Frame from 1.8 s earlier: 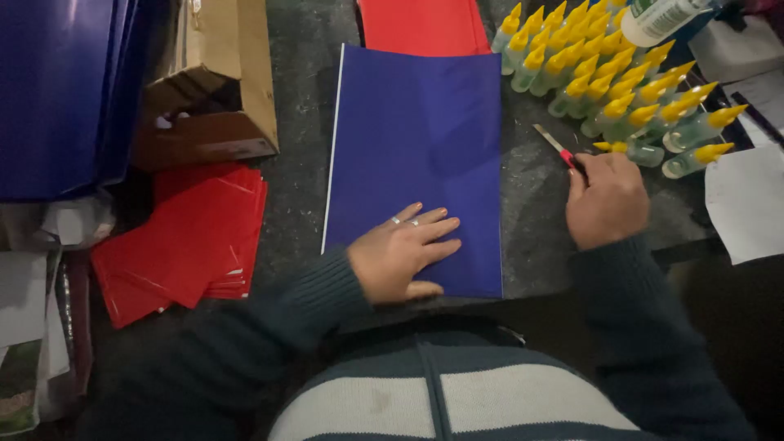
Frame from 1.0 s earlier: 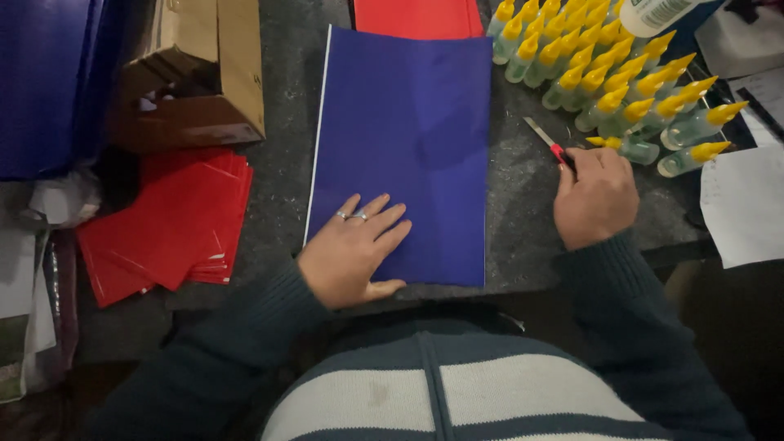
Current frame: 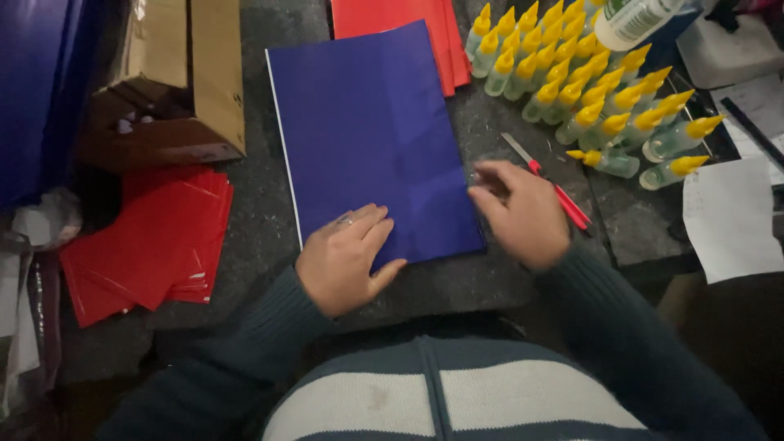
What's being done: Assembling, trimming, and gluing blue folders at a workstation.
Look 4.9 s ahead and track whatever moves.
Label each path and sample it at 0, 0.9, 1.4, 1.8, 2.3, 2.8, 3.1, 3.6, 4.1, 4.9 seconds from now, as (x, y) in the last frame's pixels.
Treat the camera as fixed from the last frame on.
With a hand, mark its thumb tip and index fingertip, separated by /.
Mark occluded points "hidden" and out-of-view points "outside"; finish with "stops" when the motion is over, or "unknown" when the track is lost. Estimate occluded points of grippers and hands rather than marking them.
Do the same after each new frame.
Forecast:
stack of blue paper sheets: (370, 147) (356, 196) (365, 194) stops
left hand: (398, 264)/(387, 222) (372, 126)/(380, 127) (374, 130)/(389, 136) (374, 128)/(390, 131) (374, 138)/(304, 79) (386, 135)/(382, 123) (394, 140)/(381, 126) (395, 144)/(384, 135) (395, 141)/(385, 143) (383, 140)/(381, 151)
right hand: (472, 194)/(477, 168) (412, 183)/(397, 150) (406, 159)/(411, 152) (410, 156)/(409, 154) (422, 147)/(418, 154) (421, 151)/(414, 151) (415, 152)/(414, 158) (416, 153)/(409, 159) (415, 153)/(410, 161) (422, 149)/(417, 159)

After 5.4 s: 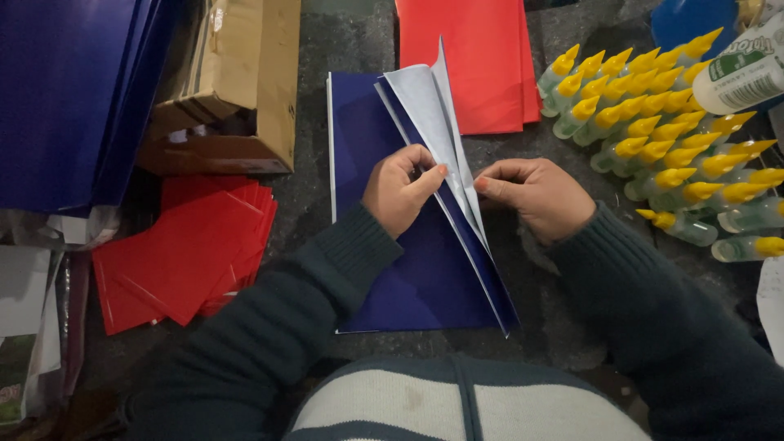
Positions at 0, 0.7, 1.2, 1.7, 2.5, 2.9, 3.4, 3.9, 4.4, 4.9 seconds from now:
left hand: (445, 169)/(439, 178) (450, 169)/(442, 174) (451, 172)/(442, 176) (453, 173)/(442, 177) (453, 178)/(443, 175) (455, 179)/(443, 176) (456, 181)/(443, 177) (458, 181)/(444, 179) stops
right hand: (482, 183)/(472, 190) (467, 192)/(467, 195) (469, 190)/(468, 200) (474, 190)/(469, 197) (471, 187)/(469, 194) (481, 186)/(476, 195) (483, 177)/(475, 186) (480, 180)/(473, 188) (469, 167)/(468, 178) (472, 168)/(468, 180)

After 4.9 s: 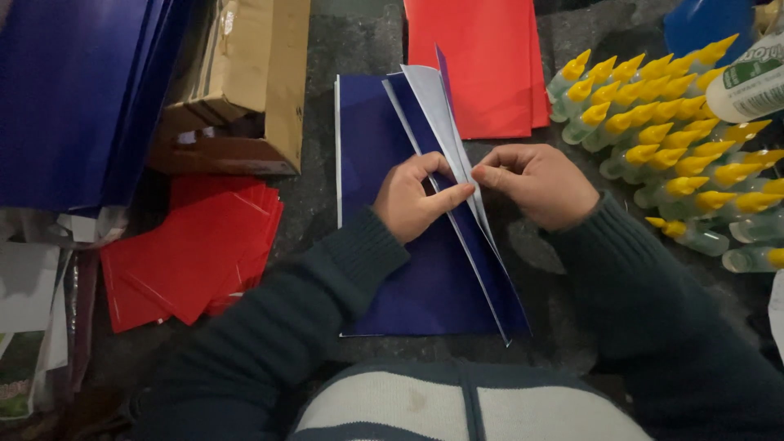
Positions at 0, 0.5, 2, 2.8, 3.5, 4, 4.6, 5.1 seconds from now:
stack of blue paper sheets: (425, 223) (424, 223) (417, 219) (419, 221) (419, 219) (424, 211) (444, 209) (448, 198)
red utility knife: hidden hidden hidden hidden hidden hidden (627, 232) (645, 247)
left hand: (468, 192)/(459, 187) (468, 191)/(459, 186) (434, 148)/(431, 143) (442, 153)/(435, 151) (437, 148)/(436, 157) (426, 152)/(436, 155) (429, 151)/(438, 157) (429, 144)/(436, 154)
right hand: (481, 173)/(477, 184) (482, 170)/(475, 180) (441, 109)/(435, 119) (438, 115)/(437, 129) (441, 143)/(440, 137) (485, 166)/(488, 131) (613, 232)/(624, 214) (629, 251)/(639, 231)

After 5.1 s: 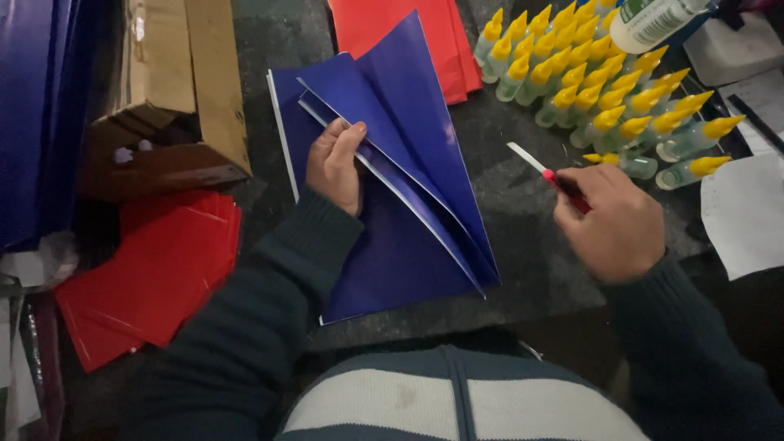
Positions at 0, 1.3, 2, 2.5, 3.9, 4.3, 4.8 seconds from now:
red utility knife: (557, 181) (518, 243) (517, 255) (518, 257) (517, 271) (496, 277) (449, 290)
left hand: (358, 125)/(366, 134) (396, 121)/(386, 77) (454, 229)/(478, 194) (458, 229)/(483, 194) stops
right hand: (561, 194)/(565, 173) (538, 259)/(523, 237) (538, 265)/(519, 251) (548, 268)/(523, 253) (536, 280)/(526, 263) (517, 288)/(507, 270) (475, 301)/(459, 283)

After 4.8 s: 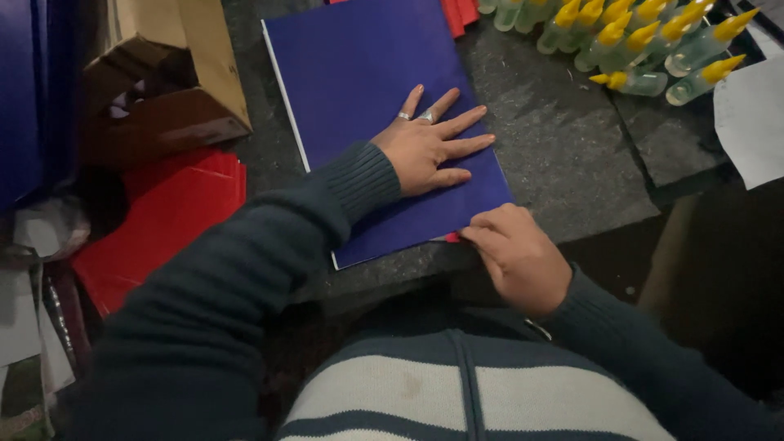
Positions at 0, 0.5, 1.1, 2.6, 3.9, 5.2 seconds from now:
stack of blue paper sheets: (385, 118) (385, 118) (385, 118) (385, 106) (383, 92) (390, 25)
red utility knife: (454, 238) (389, 259) (368, 270) (616, 135) stops
left hand: (467, 177)/(489, 140) (464, 177)/(488, 142) (463, 178)/(487, 142) (290, 86)/(243, 40) (422, 215)/(418, 158) (288, 66)/(298, 75)
right hand: (484, 250)/(466, 232) (420, 268)/(400, 256) (403, 275)/(382, 262) (456, 51)/(459, 17) (449, 51)/(457, 36) (496, 0)/(494, 5)

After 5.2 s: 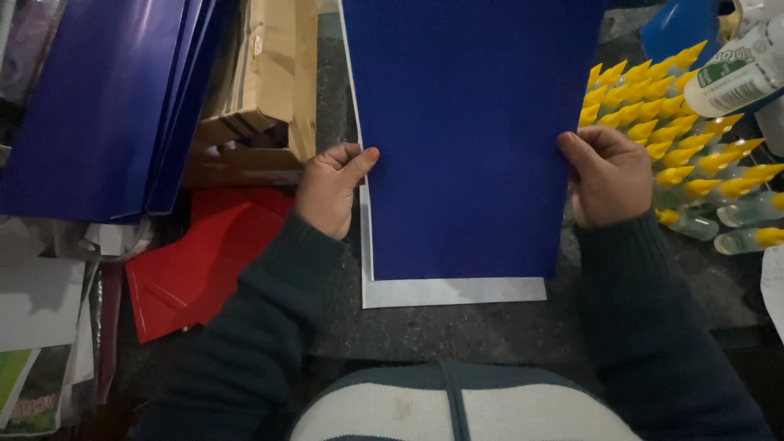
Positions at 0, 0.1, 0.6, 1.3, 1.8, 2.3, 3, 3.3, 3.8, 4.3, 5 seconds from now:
stack of blue paper sheets: (468, 135) (470, 135) (473, 130) (486, 98) (445, 178) (450, 187) (451, 177) (453, 178) (452, 209) (452, 217) (452, 218)
left hand: (373, 153)/(378, 159) (374, 153)/(378, 159) (375, 155)/(377, 158) (381, 196)/(381, 175) (393, 232)/(390, 224) (380, 194)/(372, 195) (379, 170)/(367, 158) (386, 166)/(373, 139) (391, 187)/(387, 177) (398, 193)/(396, 189) (402, 192)/(396, 188)
right hand: (567, 136)/(564, 139) (567, 137)/(563, 141) (581, 136)/(578, 139) (628, 142)/(605, 138) (540, 173)/(541, 184) (535, 176)/(546, 183) (526, 172)/(548, 183) (523, 169)/(546, 180) (523, 173)/(544, 182) (520, 178)/(543, 183) (514, 176)/(537, 181)

